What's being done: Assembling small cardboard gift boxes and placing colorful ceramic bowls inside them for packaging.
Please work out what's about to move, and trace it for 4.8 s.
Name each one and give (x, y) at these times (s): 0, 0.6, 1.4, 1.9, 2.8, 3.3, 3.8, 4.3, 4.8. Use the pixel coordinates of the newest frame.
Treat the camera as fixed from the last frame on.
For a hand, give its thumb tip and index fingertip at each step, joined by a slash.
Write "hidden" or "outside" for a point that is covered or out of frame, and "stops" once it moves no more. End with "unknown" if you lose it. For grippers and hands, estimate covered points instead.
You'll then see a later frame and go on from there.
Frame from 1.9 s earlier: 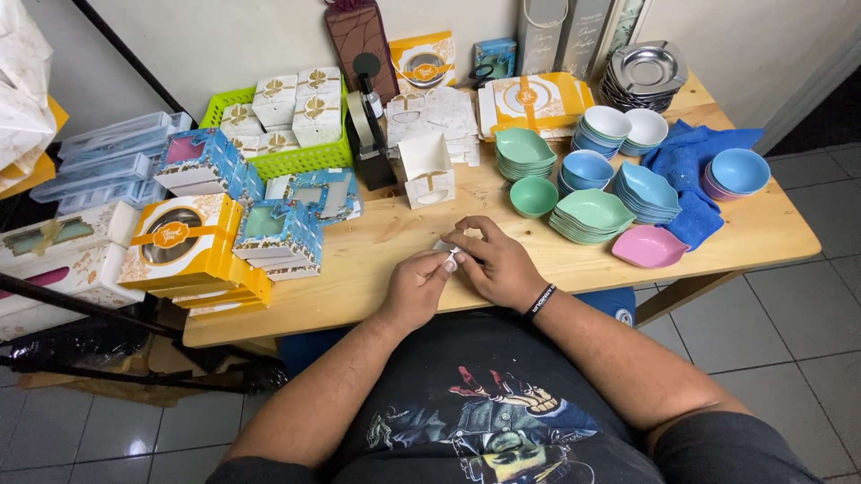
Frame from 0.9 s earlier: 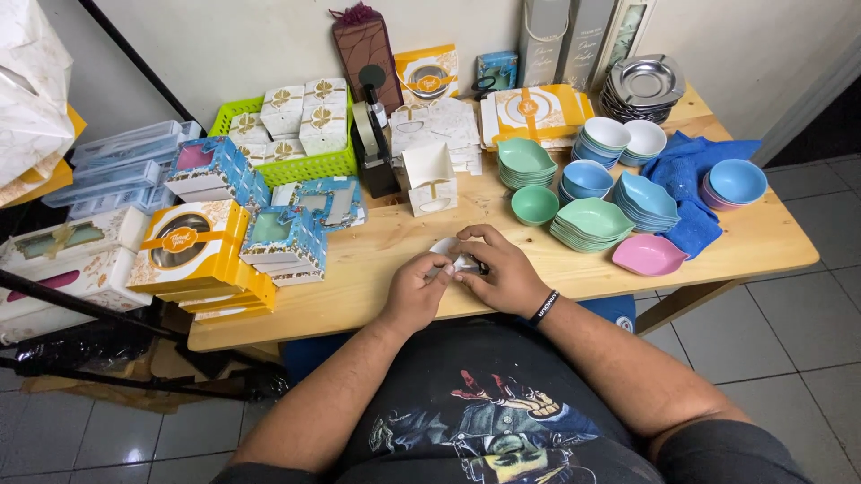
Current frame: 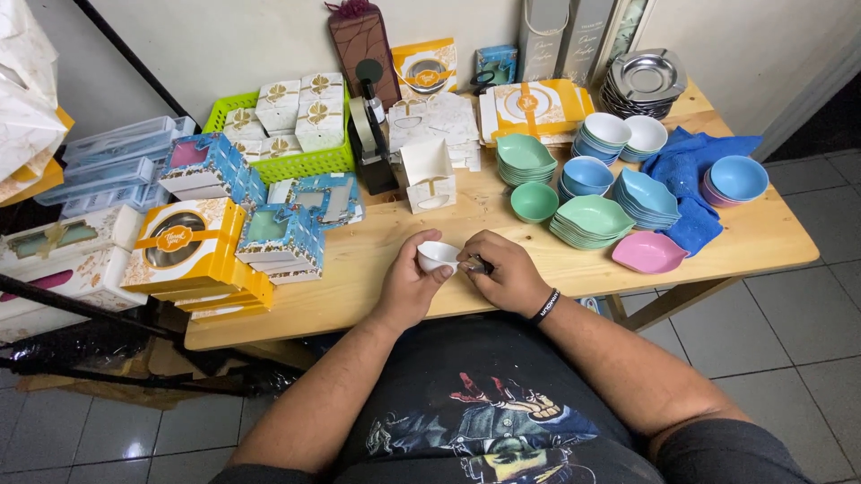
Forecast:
small dark metal hand tool: (476, 265) (480, 261) (484, 253) (482, 258) (469, 252) (466, 252) (468, 249) (470, 245) (475, 263)
left hand: (450, 267)/(433, 230) (449, 265)/(432, 230) (445, 261)/(430, 233) (449, 262)/(431, 232) (444, 257)/(436, 248) (446, 257)/(440, 253) (449, 257)/(437, 254) (445, 258)/(435, 253) (442, 270)/(422, 227)
right hand: (461, 264)/(463, 259) (465, 260)/(463, 255) (469, 254)/(466, 250) (467, 259)/(463, 256) (464, 256)/(454, 240) (459, 258)/(452, 241) (460, 257)/(450, 243) (472, 247)/(461, 237) (459, 267)/(453, 248)

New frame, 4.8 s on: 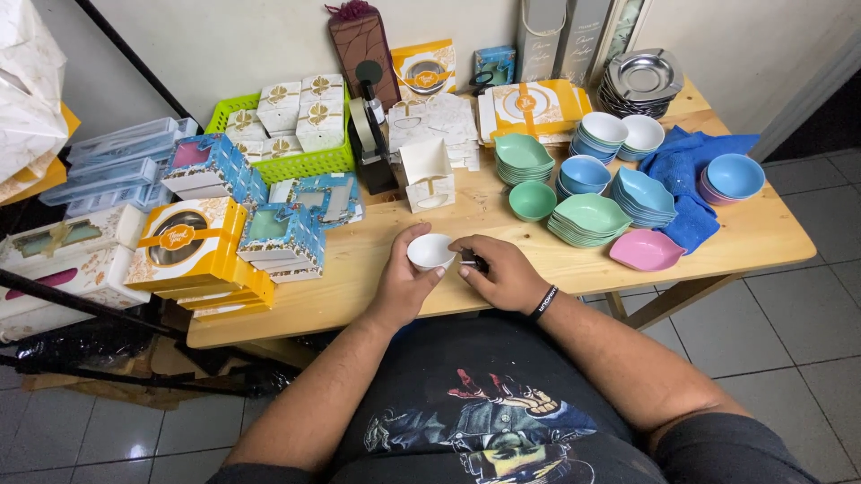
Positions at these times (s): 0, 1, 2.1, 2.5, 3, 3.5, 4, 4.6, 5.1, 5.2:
left hand: (442, 269)/(421, 226) (443, 275)/(426, 233) (460, 286)/(427, 240) (461, 287)/(435, 236) (464, 289)/(441, 240) stops
right hand: (458, 265)/(452, 246) (459, 262)/(456, 232) (472, 254)/(456, 242) (466, 259)/(455, 246) (470, 253)/(465, 259) (468, 262)/(465, 267) (465, 264)/(465, 268) (465, 265)/(465, 268) stops

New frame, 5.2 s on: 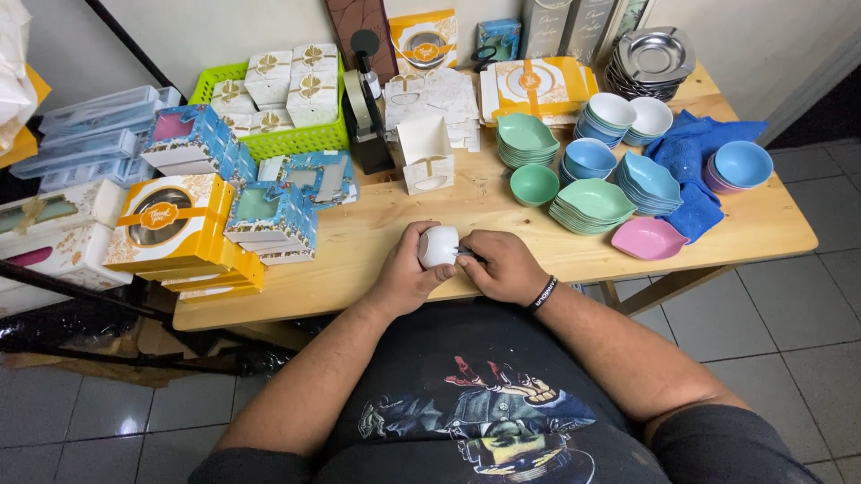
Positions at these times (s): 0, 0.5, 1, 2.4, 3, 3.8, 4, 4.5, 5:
left hand: (457, 270)/(435, 226) (450, 262)/(436, 220) (461, 266)/(436, 221) (438, 244)/(426, 232) stops

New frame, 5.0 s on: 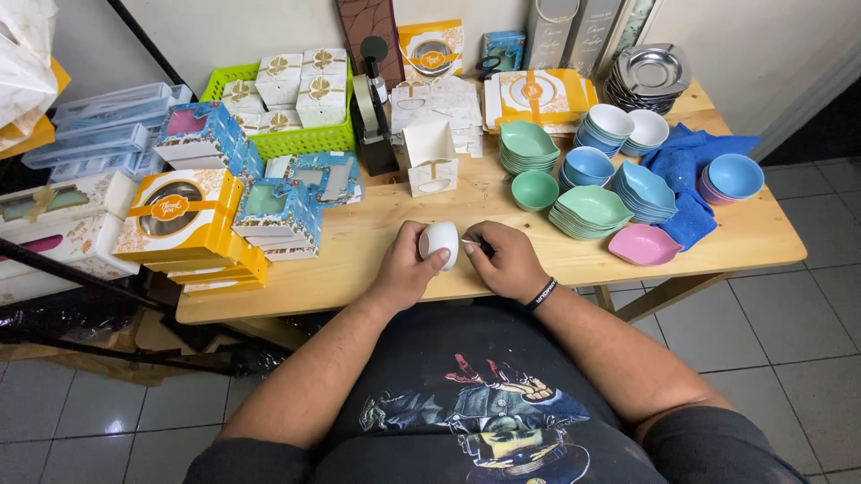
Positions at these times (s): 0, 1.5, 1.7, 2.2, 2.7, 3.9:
small dark metal hand tool: (478, 243) (495, 229) (491, 236) (484, 224) (480, 233) (479, 236)
right hand: (467, 243)/(466, 235) (481, 222)/(483, 235) (501, 211)/(479, 227) (477, 229)/(475, 212) (471, 236)/(467, 221) (468, 239)/(466, 225)

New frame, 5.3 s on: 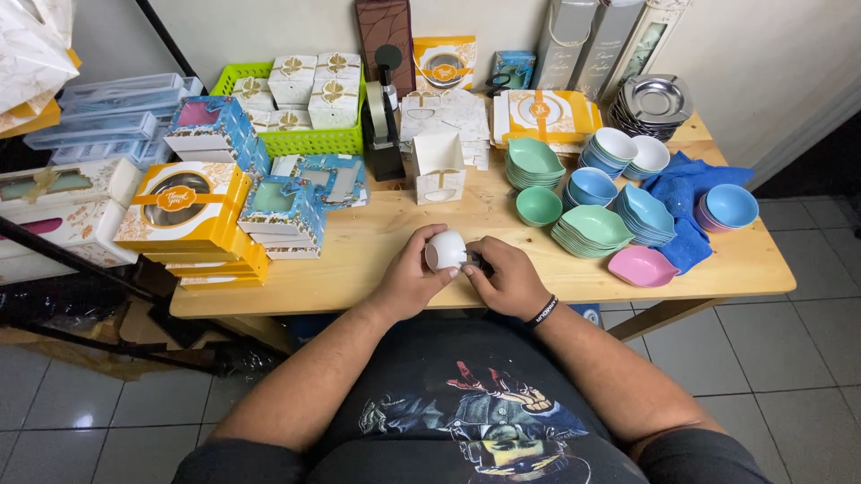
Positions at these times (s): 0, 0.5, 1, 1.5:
small white bowl: (445, 250) (443, 230) (430, 154) (425, 164)
small dark metal hand tool: (478, 262) (490, 229) (467, 183) (456, 169)
left hand: (455, 275)/(442, 228) (450, 256)/(439, 202) (431, 169)/(422, 115) (444, 192)/(423, 141)
right hand: (467, 265)/(463, 250) (479, 228)/(470, 216) (450, 168)/(441, 174) (455, 173)/(441, 161)

